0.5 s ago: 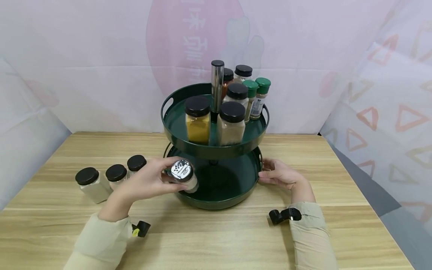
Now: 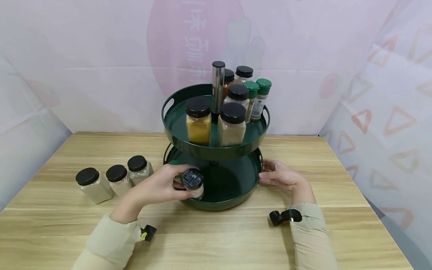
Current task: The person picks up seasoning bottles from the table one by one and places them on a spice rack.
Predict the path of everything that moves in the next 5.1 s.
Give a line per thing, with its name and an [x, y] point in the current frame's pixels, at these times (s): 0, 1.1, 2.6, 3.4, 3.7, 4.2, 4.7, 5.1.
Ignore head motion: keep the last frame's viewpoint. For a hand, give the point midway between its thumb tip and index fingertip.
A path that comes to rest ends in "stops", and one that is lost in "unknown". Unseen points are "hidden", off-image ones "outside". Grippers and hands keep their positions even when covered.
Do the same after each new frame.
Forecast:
left hand: [193, 185] [195, 186] [118, 169] [86, 166] [88, 171] [89, 175] [85, 177] [87, 178]

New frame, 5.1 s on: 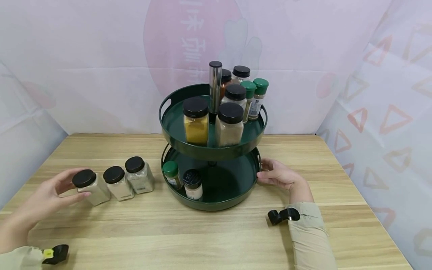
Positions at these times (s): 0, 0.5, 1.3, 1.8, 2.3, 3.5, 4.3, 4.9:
square black-lidded jar of off-white powder: [92, 187] [91, 188] [89, 190] [88, 191] [90, 191] [124, 192] [153, 195] [166, 200]
left hand: [84, 180] [83, 182] [81, 183] [79, 184] [80, 183] [117, 189] [147, 193] [161, 197]

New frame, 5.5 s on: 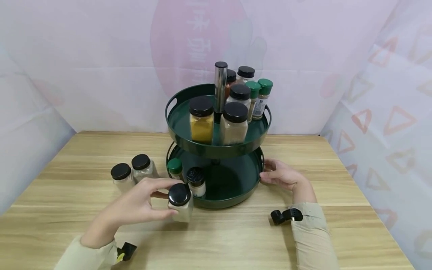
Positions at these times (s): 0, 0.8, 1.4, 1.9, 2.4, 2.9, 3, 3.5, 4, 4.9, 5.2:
square black-lidded jar of off-white powder: [181, 202] [177, 204] [178, 204] [176, 205] [177, 205] [177, 204] [178, 204] [179, 201] [183, 191] [175, 169] [174, 168]
left hand: [177, 199] [173, 200] [174, 200] [172, 201] [173, 201] [172, 201] [173, 200] [175, 198] [176, 189] [168, 168] [167, 164]
right hand: [254, 167] [257, 168] [257, 171] [260, 153] [257, 149] [255, 154] [255, 155] [256, 164] [255, 168] [253, 175] [253, 175]

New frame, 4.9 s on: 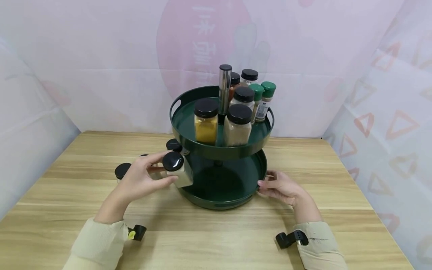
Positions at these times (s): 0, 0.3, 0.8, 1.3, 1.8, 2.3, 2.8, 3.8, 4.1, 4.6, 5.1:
square black-lidded jar of pale beige powder: [122, 173] [122, 173] [122, 173] [122, 173] [122, 173] [122, 173] [122, 173] [122, 173] [122, 173] [132, 176] [132, 176]
left hand: [171, 168] [171, 165] [173, 163] [176, 163] [179, 164] [178, 165] [172, 165] [118, 162] [123, 167] [127, 171] [127, 174]
right hand: [255, 176] [255, 176] [254, 177] [251, 179] [251, 179] [252, 179] [257, 176] [258, 168] stops

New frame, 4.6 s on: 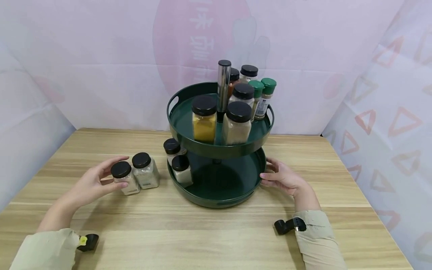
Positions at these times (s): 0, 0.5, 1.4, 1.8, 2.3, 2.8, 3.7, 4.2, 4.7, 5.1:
square black-lidded jar of pale beige powder: [126, 178] [125, 178] [124, 182] [124, 182] [123, 188] [132, 188] [171, 182] [194, 180] [201, 182] [202, 183]
left hand: [123, 170] [124, 173] [122, 177] [122, 178] [121, 183] [129, 185] [168, 182] [191, 180] [201, 182] [202, 181]

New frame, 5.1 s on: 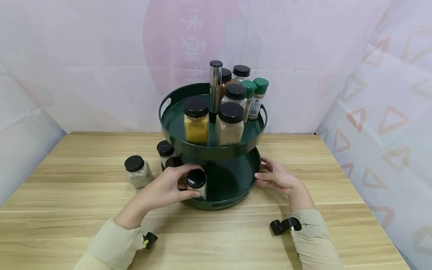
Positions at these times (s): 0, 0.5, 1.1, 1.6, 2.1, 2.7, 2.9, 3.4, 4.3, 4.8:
square black-lidded jar of grayish powder: [138, 172] [138, 172] [138, 172] [138, 172] [138, 172] [141, 174] [140, 175] [140, 175] [141, 177] [142, 181]
left hand: [196, 182] [197, 184] [197, 182] [173, 173] [130, 161] [136, 166] [135, 168] [136, 169] [138, 173] [139, 177]

